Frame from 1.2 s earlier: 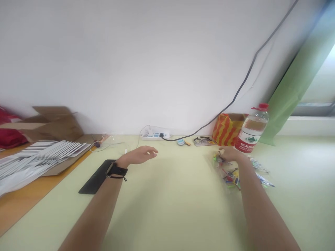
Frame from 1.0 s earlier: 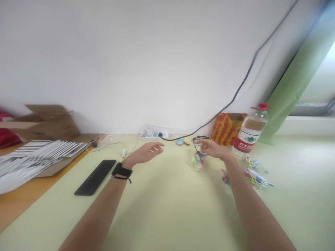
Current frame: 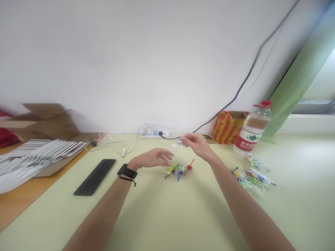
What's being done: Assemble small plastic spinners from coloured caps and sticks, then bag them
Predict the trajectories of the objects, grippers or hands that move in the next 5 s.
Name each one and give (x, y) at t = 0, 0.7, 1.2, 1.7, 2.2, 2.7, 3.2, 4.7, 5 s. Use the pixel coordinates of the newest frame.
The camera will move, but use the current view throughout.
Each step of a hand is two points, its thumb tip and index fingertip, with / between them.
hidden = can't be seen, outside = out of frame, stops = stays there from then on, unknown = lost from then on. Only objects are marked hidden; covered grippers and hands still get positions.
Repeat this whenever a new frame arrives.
yellow cap: (171, 169) (166, 170) (153, 160) (161, 151) (161, 156) (159, 162) (156, 165) stops
yellow stick: hidden (169, 169) (153, 159) (161, 150) (162, 154) (166, 154) hidden hidden hidden
green cap: (176, 168) (176, 168) (176, 168) (176, 168) (176, 168) (176, 168) (172, 163) (161, 163) (161, 163)
green stick: hidden (175, 171) (175, 171) (175, 171) (175, 171) (175, 171) (169, 161) hidden (176, 164)
blue cap: (180, 173) (180, 173) (180, 173) (180, 173) (180, 173) (180, 173) (180, 173) (169, 172) (168, 158)
blue stick: (179, 176) (179, 176) (179, 176) (179, 176) (179, 176) (179, 176) (179, 176) (166, 172) (169, 160)
left hand: (171, 166)/(174, 157) (168, 174)/(167, 171) (161, 162)/(158, 161) (163, 154)/(161, 154) (162, 159)/(160, 158) (159, 165)/(159, 163) (159, 163)/(159, 159) (160, 167)/(161, 162) (159, 151)/(160, 149)
right hand: (182, 138)/(183, 140) (179, 148)/(178, 149) (171, 167)/(169, 166) (160, 152)/(160, 151) (162, 159)/(161, 156) (169, 159)/(165, 157) (173, 169)/(172, 166) (173, 175)/(170, 174) (169, 162)/(169, 161)

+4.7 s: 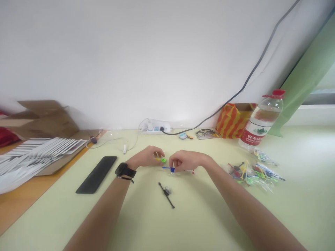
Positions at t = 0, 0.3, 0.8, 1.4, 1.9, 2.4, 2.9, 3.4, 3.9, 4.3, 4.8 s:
blue cap: (172, 169) (171, 155) (161, 164) (156, 164) stops
blue stick: (170, 169) (172, 156) (166, 154) (177, 157) (177, 157) (177, 157) (177, 157) (177, 157) hidden hidden hidden
black cap: (167, 191) (167, 191) (167, 191) (165, 192) (165, 158) (163, 163) stops
black stick: (166, 195) (166, 195) (166, 195) (166, 198) (165, 153) (164, 163) (167, 154) (172, 161) stops
white cap: (188, 168) (188, 168) (188, 168) (188, 168) hidden hidden hidden (190, 169) (176, 163) (163, 168) (159, 172)
white stick: (189, 171) (189, 171) (189, 171) (189, 171) hidden hidden hidden (192, 170) (178, 164) (165, 168) (167, 158)
left hand: (163, 164)/(164, 158) (161, 148)/(162, 146) (162, 166)/(160, 167) (158, 165)/(159, 159) (161, 162)/(162, 157) (161, 164)/(164, 162) (163, 168)/(163, 169) (162, 168)/(164, 166) (163, 166)/(163, 158) (162, 171)/(161, 173) (159, 175)/(158, 176)
right hand: (177, 172)/(173, 171) (172, 158)/(172, 157) (170, 158)/(167, 158) (161, 200)/(166, 190) (164, 153)/(164, 155) (162, 163)/(162, 163) (168, 160)/(166, 157) (188, 169)/(190, 165) (176, 164)/(176, 164) (164, 168)/(164, 167) (168, 164)/(168, 165)

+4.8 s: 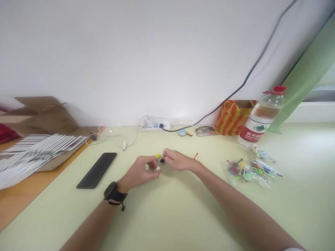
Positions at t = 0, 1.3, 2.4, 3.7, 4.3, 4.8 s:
green stick: hidden hidden (173, 156) (163, 169) (160, 167) (160, 167)
blue stick: hidden hidden (174, 153) (163, 164) (163, 163) (166, 161)
black stick: (170, 158) (170, 158) (170, 158) (162, 163) (162, 162) hidden
red cap: hidden (166, 158) (161, 167) (158, 167) stops
red stick: (196, 156) (168, 160) (168, 157) hidden hidden hidden
left hand: (158, 171)/(157, 172) (164, 165)/(166, 157) (163, 170)/(167, 155) (159, 167)/(161, 152) (160, 166)/(163, 153) (165, 174)/(167, 157)
right hand: (167, 161)/(167, 161) (167, 159)/(166, 156) (176, 159)/(178, 156) (166, 162)/(163, 160) (173, 160)/(171, 158) (237, 166)/(232, 160)

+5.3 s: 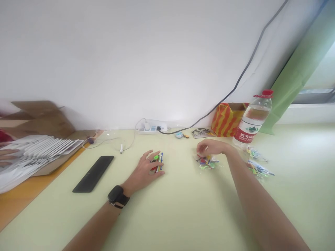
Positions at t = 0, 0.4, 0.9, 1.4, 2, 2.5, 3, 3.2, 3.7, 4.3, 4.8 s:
small clear plastic bag: (207, 161) (198, 157) (191, 148) (201, 130) (191, 130) (185, 129) (184, 124) hidden hidden hidden hidden
yellow cap: hidden hidden (187, 149) (184, 157) (181, 157) (172, 150) (166, 145) (164, 142) (160, 144) (173, 143) (174, 158)
yellow stick: hidden hidden hidden (184, 157) (181, 156) (173, 151) (165, 145) (166, 145) (168, 144) (170, 143) (179, 152)
left hand: (163, 172)/(164, 166) (162, 171)/(163, 165) (162, 164)/(165, 156) (181, 156)/(181, 147) (183, 157)/(184, 154) (178, 152)/(179, 151) (174, 148)/(173, 148) (172, 144)/(172, 144) (164, 146)/(166, 147) (174, 146)/(175, 145) (175, 160)/(175, 159)
right hand: (203, 156)/(201, 153) (203, 158)/(214, 159) (193, 147)/(195, 147) (205, 126)/(206, 126) (198, 127)/(198, 129) (188, 140)/(188, 134) (192, 127)/(190, 128) (196, 123)/(198, 119) (187, 165)/(186, 165) (174, 145)/(173, 143) (182, 154)/(180, 152)

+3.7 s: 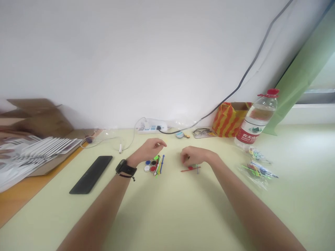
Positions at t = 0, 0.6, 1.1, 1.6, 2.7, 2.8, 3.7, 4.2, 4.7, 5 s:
yellow cap: (160, 144) (173, 144) (174, 159) (169, 157) stops
yellow stick: (168, 144) (170, 143) (180, 153) (182, 158) stops
black cap: (187, 158) (187, 158) (187, 158) (200, 157) (174, 159) stops
black stick: (186, 157) (186, 157) (186, 157) (195, 157) (192, 158) stops
red cap: (190, 168) (190, 168) (190, 168) (190, 168) (190, 168) (203, 171) (177, 145) (171, 159) stops
red stick: (189, 169) (189, 169) (189, 169) (189, 169) (189, 169) (202, 173) (178, 149) (181, 150) (180, 154) (181, 155)
left hand: (163, 146)/(166, 148) (174, 147)/(175, 146) (175, 162)/(176, 160) (174, 160)/(174, 155) (178, 163)/(178, 162) (177, 162)/(177, 159) (178, 147)/(176, 143) (176, 165)/(175, 164) (171, 166)/(172, 159) (172, 164)/(171, 158)
right hand: (188, 167)/(186, 167) (174, 146)/(173, 143) (182, 155)/(180, 153) (202, 160)/(199, 158) (202, 172)/(200, 165) (206, 175)/(202, 168) (176, 145)/(175, 144) (184, 152)/(181, 151) (185, 163)/(182, 163) (182, 163)/(173, 163)

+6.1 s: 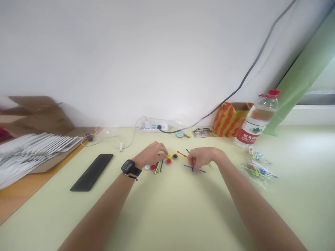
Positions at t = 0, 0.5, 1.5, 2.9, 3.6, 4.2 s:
blue cap: (194, 169) (177, 147) (174, 161) stops
blue stick: (194, 169) (178, 147) (183, 162) stops
white cap: (206, 161) (206, 161) (206, 161) (173, 151) (166, 169) (165, 167)
white stick: (208, 162) (208, 162) (208, 162) (174, 151) hidden hidden
green cap: hidden hidden (208, 156) hidden (217, 167) (190, 143)
green stick: hidden hidden (208, 156) hidden (217, 170) (191, 142)
left hand: (168, 155)/(168, 156) (180, 151)/(183, 148) (177, 164)/(180, 162) (173, 159)/(172, 160) (165, 173)/(167, 172) (176, 150)/(177, 147)
right hand: (196, 173)/(195, 169) (179, 149)/(180, 149) (202, 153)/(205, 151) (174, 154)/(175, 155) (211, 167)/(216, 161) (192, 150)/(189, 145)

